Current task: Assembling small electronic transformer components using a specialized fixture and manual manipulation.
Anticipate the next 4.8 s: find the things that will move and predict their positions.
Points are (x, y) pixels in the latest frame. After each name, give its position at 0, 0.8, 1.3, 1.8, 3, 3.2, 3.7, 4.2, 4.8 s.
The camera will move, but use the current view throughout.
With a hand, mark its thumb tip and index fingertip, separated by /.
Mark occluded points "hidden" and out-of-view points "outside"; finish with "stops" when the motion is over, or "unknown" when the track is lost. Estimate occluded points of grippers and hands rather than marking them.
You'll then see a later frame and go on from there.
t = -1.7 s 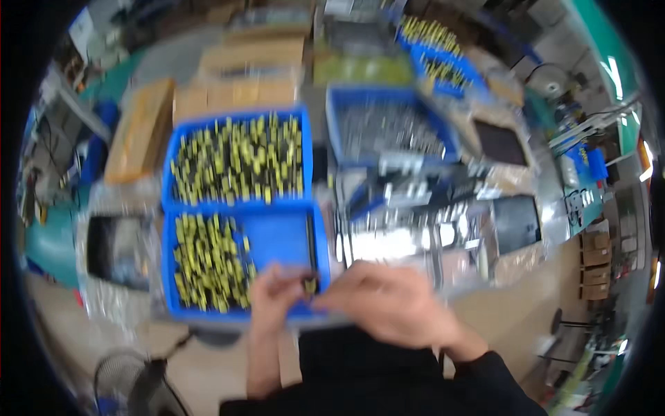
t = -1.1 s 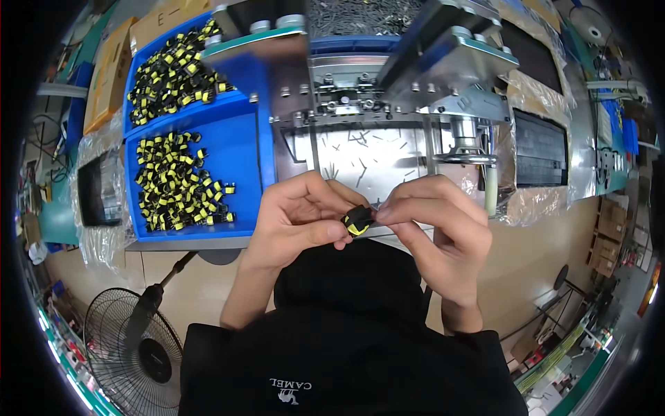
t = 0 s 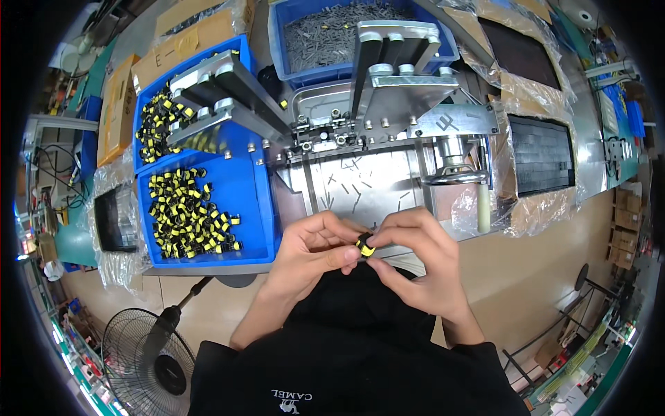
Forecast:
small black and yellow transformer: (366, 245) (346, 238) (334, 186) hidden hidden hidden hidden hidden hidden
handwheel crank with pale handle: (483, 207) (482, 203) (472, 201) (467, 208) (426, 210) (472, 204) (452, 211) (432, 207) (428, 206)
left hand: (354, 250)/(351, 239) (336, 244)/(332, 232) (325, 203)/(321, 195) (302, 168)/(305, 160) (308, 164)/(318, 148) (307, 164)/(317, 150) (306, 167)/(316, 145) (310, 163)/(319, 150) (310, 162)/(316, 131)
right hand: (375, 263)/(376, 240) (475, 217)/(486, 169) (462, 220)/(471, 169) (463, 223)/(471, 217) (422, 229)/(434, 233) (455, 220)/(463, 226) (444, 219)/(450, 227) (431, 221)/(438, 227) (415, 227)/(428, 225)

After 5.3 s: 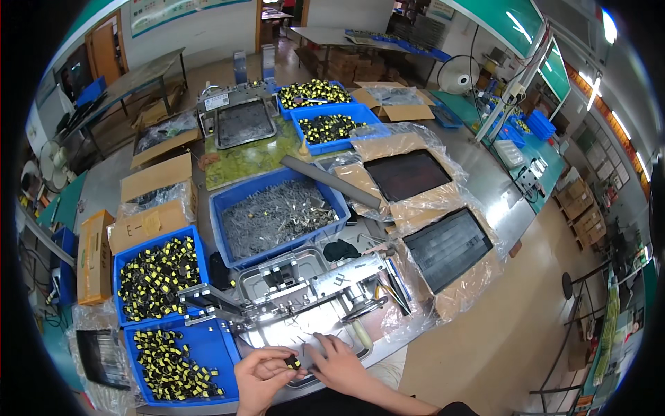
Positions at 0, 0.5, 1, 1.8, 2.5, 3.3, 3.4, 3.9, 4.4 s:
small black and yellow transformer: (293, 362) (286, 364) (293, 375) (284, 362) (298, 368) (308, 371) (310, 371) (320, 376) (324, 372)
thin metal lamination strip: hidden hidden hidden (307, 362) (319, 373) (320, 375) (323, 375) (335, 376) (337, 372)
left hand: (290, 370)/(282, 355) (287, 372)/(275, 354) (292, 383)/(282, 363) (292, 374)/(275, 352) (293, 379)/(288, 360) (297, 375)/(296, 361) (297, 376)/(297, 362) (305, 384)/(307, 368) (317, 388)/(313, 366)
right hand: (315, 368)/(309, 345) (311, 375)/(298, 367) (308, 377)/(302, 369) (324, 367)/(311, 359) (327, 378)/(330, 368) (324, 377)/(327, 368) (324, 377)/(326, 367) (334, 378)/(336, 369) (335, 371)/(337, 363)

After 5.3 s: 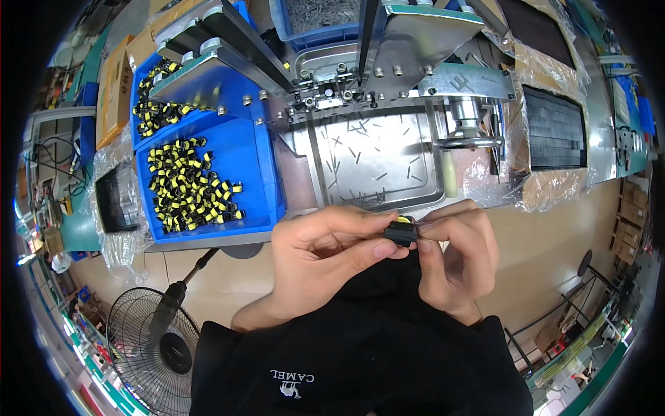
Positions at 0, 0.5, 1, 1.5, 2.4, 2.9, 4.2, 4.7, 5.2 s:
small black and yellow transformer: (401, 231) (395, 218) (423, 201) (401, 198) (381, 188) (377, 187) (349, 184) (354, 220) (371, 231)
thin metal lamination strip: hidden hidden hidden hidden hidden hidden hidden (374, 205) (396, 243)
left hand: (382, 249)/(384, 220) (387, 242)/(386, 211) (402, 220)/(409, 192) (392, 218)/(396, 191) (366, 200)/(370, 180) (363, 200)/(366, 185) (340, 197)/(342, 158) (348, 238)/(346, 191) (362, 247)/(361, 199)
right hand: (415, 232)/(426, 221) (412, 231)/(418, 219) (436, 209)/(430, 200) (414, 215)/(414, 203) (384, 204)/(394, 187) (377, 201)/(388, 177) (366, 210)/(357, 201) (389, 208)/(388, 199) (401, 250)/(411, 232)

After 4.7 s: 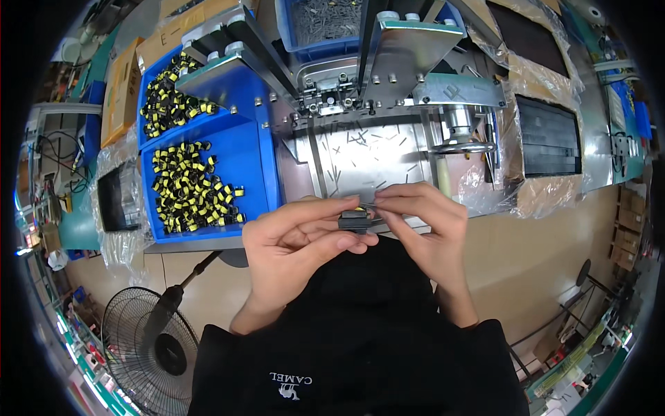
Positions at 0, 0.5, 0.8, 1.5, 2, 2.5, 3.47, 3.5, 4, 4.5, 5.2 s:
small black and yellow transformer: (354, 219) (370, 230) (377, 232) (387, 237) (387, 235) (392, 238) (388, 229) (388, 230) (397, 227) stops
thin metal lamination strip: (373, 209) (394, 241) (406, 241) (406, 246) hidden hidden hidden hidden hidden hidden hidden
left hand: (349, 236)/(347, 193) (362, 245)/(361, 200) (371, 248)/(369, 203) (379, 252)/(379, 207) (373, 251)/(382, 212) (378, 250)/(390, 214) (385, 243)/(378, 207) (385, 242)/(378, 208) (386, 250)/(382, 201) (386, 252)/(384, 206) (383, 256)/(378, 211)
right hand: (387, 212)/(386, 203) (398, 248)/(407, 230) (406, 245)/(415, 229) (407, 245)/(418, 232) (400, 252)/(409, 235) (402, 256)/(407, 234) (402, 251)/(405, 212) (400, 254)/(403, 210) (404, 245)/(409, 203) (404, 253)/(408, 207) (404, 249)/(417, 201)

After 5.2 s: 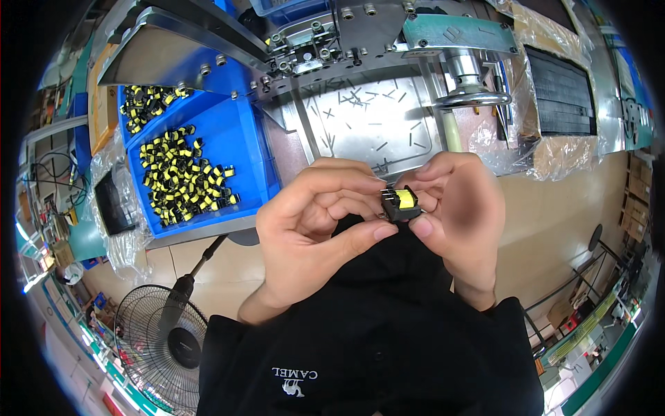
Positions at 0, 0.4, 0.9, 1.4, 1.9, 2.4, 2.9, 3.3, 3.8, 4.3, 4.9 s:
small black and yellow transformer: (401, 203) (397, 202) (415, 195) (403, 210) (398, 190) (372, 169) (323, 165) hidden hidden hidden hidden
small black and yellow transformer: hidden hidden hidden hidden hidden hidden hidden hidden hidden (222, 151) (285, 154)
handwheel crank with pale handle: (451, 134) (451, 134) (451, 134) (451, 134) (451, 134) (451, 134) (451, 134) (451, 134) (492, 151) (457, 146) (465, 149)
left hand: (383, 235)/(373, 183) (386, 231)/(381, 174) (374, 199)/(370, 158) (379, 213)/(387, 185) (379, 206)/(387, 173) (355, 190)/(360, 158) (307, 180)/(308, 152) (131, 112)/(127, 105) (205, 154)/(200, 139) (228, 163)/(218, 145) (285, 168)/(287, 136)
right hand: (408, 227)/(420, 167) (405, 231)/(418, 174) (424, 217)/(431, 166) (414, 226)/(410, 182) (408, 203)/(405, 179) (383, 186)/(389, 161) (355, 178)/(354, 158) (445, 169)/(444, 156) (485, 174)/(490, 176) (458, 173)/(473, 176) (450, 166)/(470, 170)

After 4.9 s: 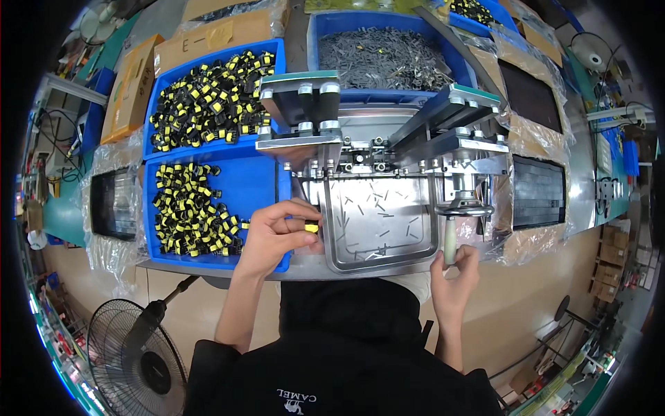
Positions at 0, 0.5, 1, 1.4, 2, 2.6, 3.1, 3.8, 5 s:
small black and yellow transformer: (312, 226) (320, 223) (327, 217) (331, 219) (333, 219) (335, 221) (333, 221) (330, 224) hidden
left hand: (310, 238)/(316, 210) (312, 229)/(320, 208) (320, 226)/(325, 206) (325, 228)/(330, 211) (327, 228)/(333, 211) (330, 230)/(335, 211) (329, 229)/(334, 212) (317, 232)/(323, 213) (352, 170)/(358, 162)
right hand: (436, 254)/(452, 258) (393, 226)/(383, 188) (377, 186)/(375, 164) (379, 182)/(376, 165) (385, 170)/(390, 169) (392, 169)/(388, 156) (393, 171)/(385, 159) (414, 213)/(411, 212) (440, 265)/(452, 275)

